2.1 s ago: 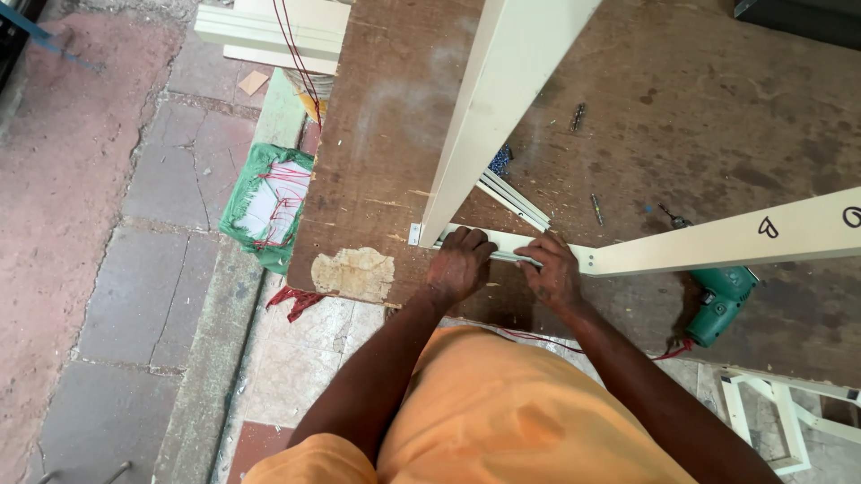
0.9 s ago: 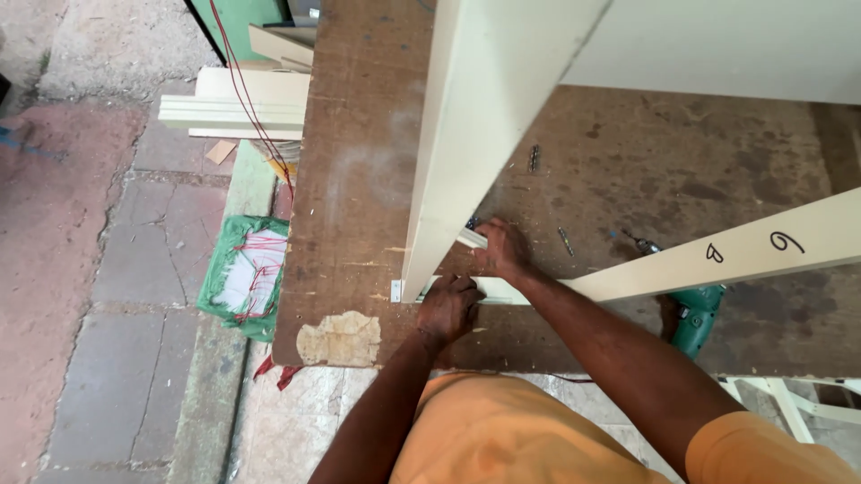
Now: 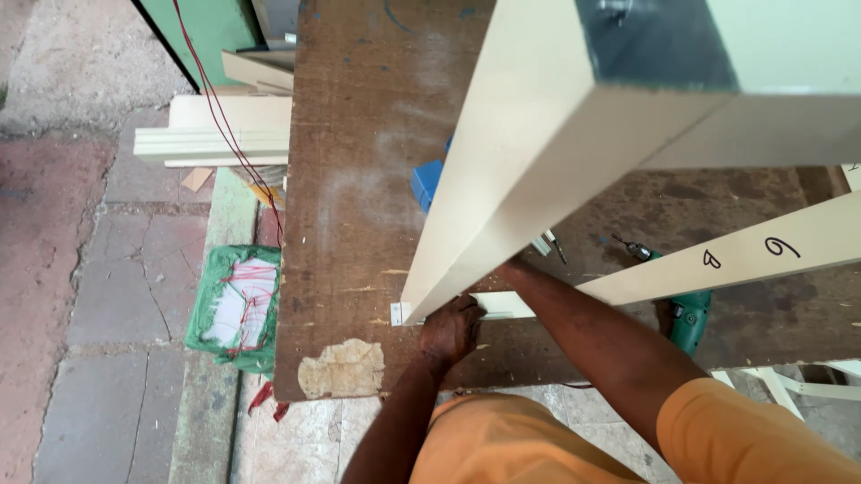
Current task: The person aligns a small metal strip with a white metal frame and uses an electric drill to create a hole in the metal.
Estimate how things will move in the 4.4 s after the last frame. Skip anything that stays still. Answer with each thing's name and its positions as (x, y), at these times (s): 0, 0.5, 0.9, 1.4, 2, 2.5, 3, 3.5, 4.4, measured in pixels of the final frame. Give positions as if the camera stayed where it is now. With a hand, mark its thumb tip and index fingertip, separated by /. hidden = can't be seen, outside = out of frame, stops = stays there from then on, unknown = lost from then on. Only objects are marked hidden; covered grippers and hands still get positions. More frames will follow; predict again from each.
green electric drill: (689, 313) (689, 313) (689, 313) (689, 313) (689, 313) (694, 299) (784, 332) (803, 398) (651, 343)
right hand: (467, 224)/(463, 217) (522, 327)/(518, 320) (660, 290)/(656, 283) (617, 246)/(612, 240) (611, 247)/(606, 232) (683, 313)/(719, 295) (776, 372)/(758, 340) (799, 412)/(772, 352) (668, 372)/(648, 307)

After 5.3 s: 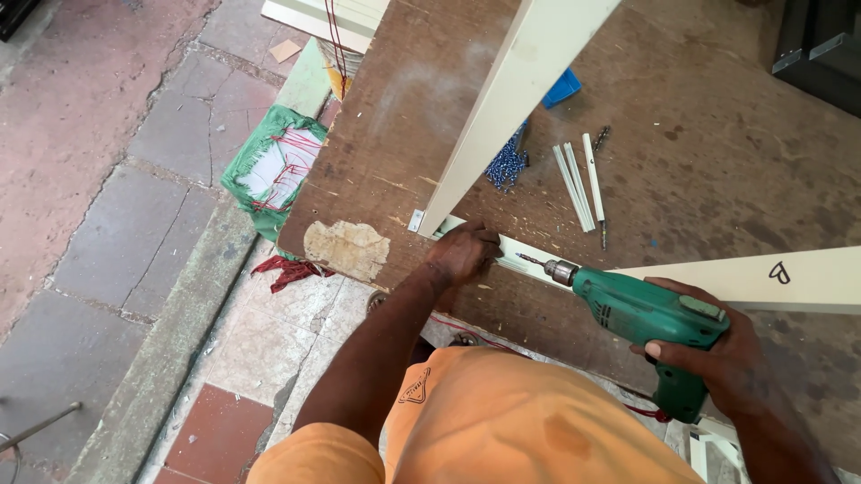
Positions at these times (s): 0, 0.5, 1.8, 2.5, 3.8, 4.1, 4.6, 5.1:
green electric drill: (646, 315) (618, 294) (562, 268) (526, 275) (593, 224) (594, 226) (615, 254) (629, 291)
small white metal strip: (504, 262) (500, 261) (511, 266) (540, 275) (505, 248) (505, 249) (496, 242) (496, 242)
left hand: (483, 263)/(497, 257) (485, 260)/(494, 254) (491, 258)/(494, 257) (499, 262)/(507, 260) (490, 246)/(494, 233) (489, 248)/(494, 233) (501, 223)/(506, 217) (501, 207)/(502, 209)
right hand: (653, 349)/(656, 287) (620, 332)/(621, 268) (581, 307)/(564, 247) (573, 302)/(535, 247) (576, 242)/(595, 204) (577, 241)/(596, 204) (598, 275)/(614, 226) (616, 320)/(629, 260)

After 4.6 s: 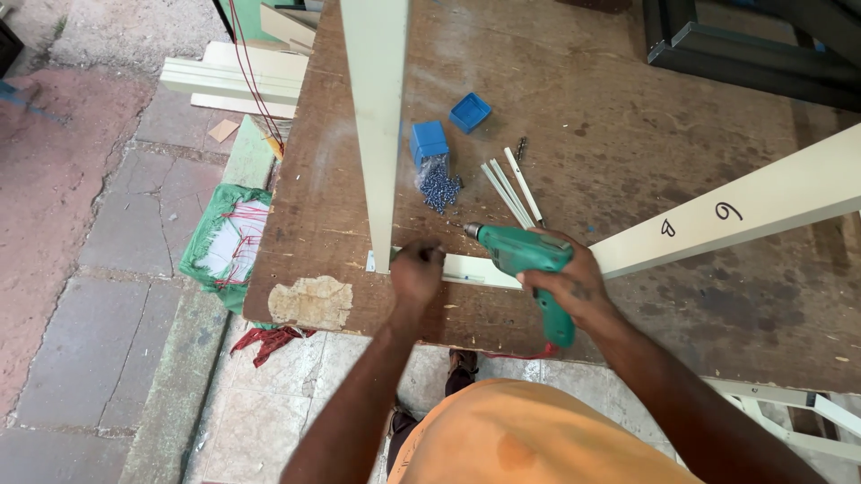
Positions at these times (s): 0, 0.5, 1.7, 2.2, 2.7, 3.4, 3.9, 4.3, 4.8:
green electric drill: (526, 255) (542, 283) (490, 278) (482, 273) (440, 254) (427, 275) (439, 294) (442, 293) (445, 288)
left hand: (436, 250)/(439, 244) (431, 236)/(433, 237) (399, 266)/(394, 271) (401, 267)/(398, 272) (400, 263)/(398, 271) (405, 261)/(403, 270) (405, 266)/(405, 280) stops
right hand: (522, 277)/(527, 232) (542, 313)/(543, 258) (499, 310)/(488, 256) (495, 305)/(483, 254) (472, 272)/(434, 237) (457, 289)/(411, 269) (465, 320)/(424, 285) (474, 319)/(434, 288) (468, 315)/(429, 266)

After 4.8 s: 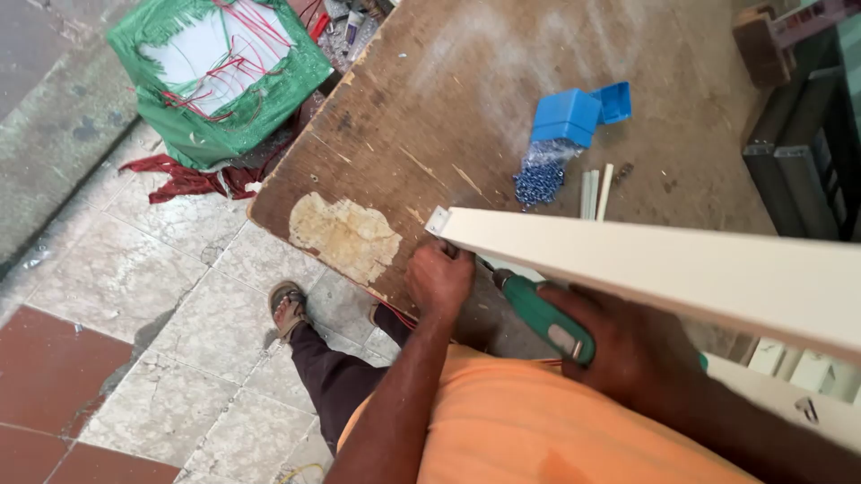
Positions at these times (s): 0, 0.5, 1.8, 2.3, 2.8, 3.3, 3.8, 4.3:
green electric drill: (549, 320) (634, 358) (680, 436) (676, 434) (674, 429) (674, 426) (673, 425) (679, 431)
small white metal strip: (604, 191) (604, 191) (588, 223) (657, 233) (645, 314) (644, 311) (641, 308) (654, 316)
left hand: (468, 239)/(454, 255) (475, 221)/(462, 239) (558, 227)/(547, 222) (591, 241)/(588, 225) (567, 283)/(576, 279) (564, 283)/(570, 274) (555, 278)/(561, 269) (562, 258)/(558, 240)
right hand: (563, 365)/(542, 285) (635, 406)/(642, 332) (677, 473)/(679, 423) (673, 469)/(681, 422) (669, 462)/(680, 418) (668, 458)/(680, 416) (668, 456)/(678, 415) (672, 462)/(686, 420)

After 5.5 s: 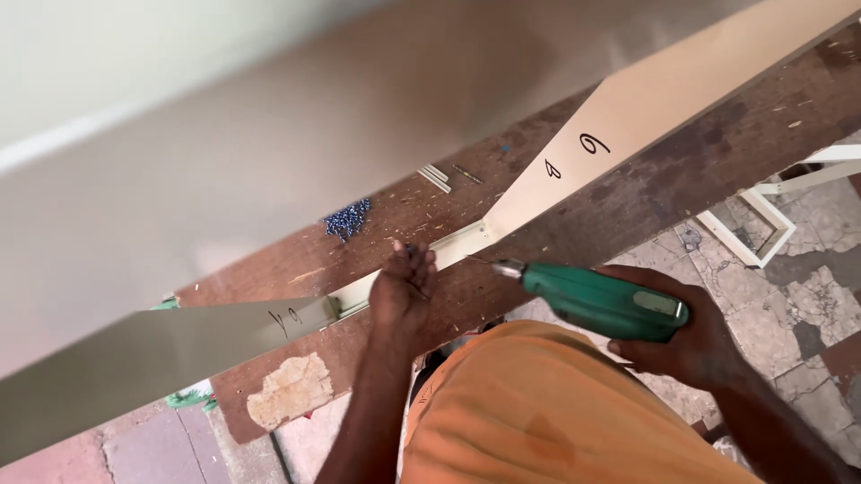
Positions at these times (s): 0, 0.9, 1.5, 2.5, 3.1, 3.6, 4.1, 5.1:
green electric drill: (603, 302) (588, 311) (633, 297) (483, 218) (483, 209) (476, 206) (463, 213) (461, 215)
small white metal strip: (455, 235) (455, 235) (451, 239) (435, 240) (435, 240) (433, 240) (428, 243) (437, 250)
left hand: (398, 247)/(408, 248) (430, 248)/(442, 253) (429, 251)/(431, 245) (437, 245)/(434, 238) (441, 243)/(437, 236) (440, 244)/(436, 236) (436, 246)/(435, 239) (437, 247)/(427, 242)
right hand: (615, 347)/(608, 274) (600, 356)/(598, 281) (632, 337)/(648, 265) (476, 249)/(492, 181) (474, 238)/(496, 164) (472, 235)/(489, 168) (478, 243)/(474, 187) (476, 247)/(468, 198)

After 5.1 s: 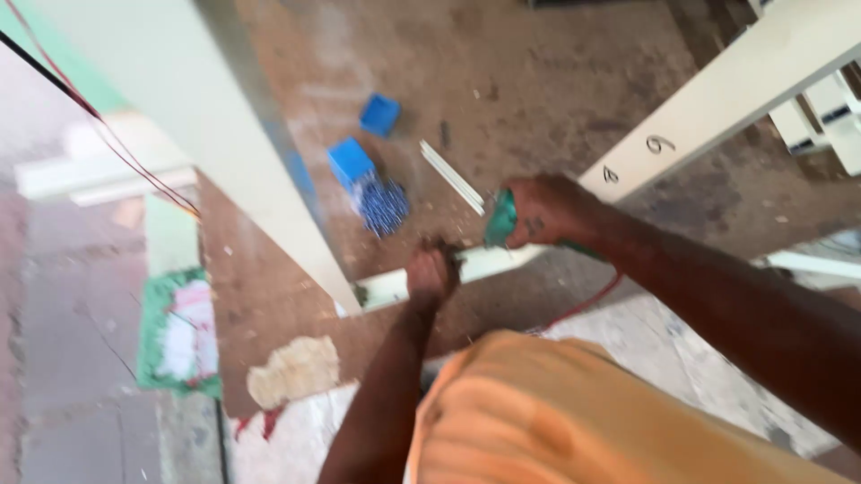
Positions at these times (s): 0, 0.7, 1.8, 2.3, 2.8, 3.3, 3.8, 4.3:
green electric drill: (503, 218) (512, 210) (508, 211) (512, 197) (512, 199) (509, 202) (488, 234) (477, 236)
left hand: (456, 258)/(446, 252) (401, 240)/(395, 235) (377, 223)/(377, 219) (397, 215)/(408, 220) (392, 214)/(402, 216) (423, 261)/(420, 254) stops
right hand: (513, 247)/(511, 205) (521, 245)/(517, 190) (517, 248)/(514, 191) (518, 230)/(517, 171) (523, 230)/(520, 176) (515, 235)/(513, 177) (500, 264)/(493, 209) (489, 265)/(481, 213)

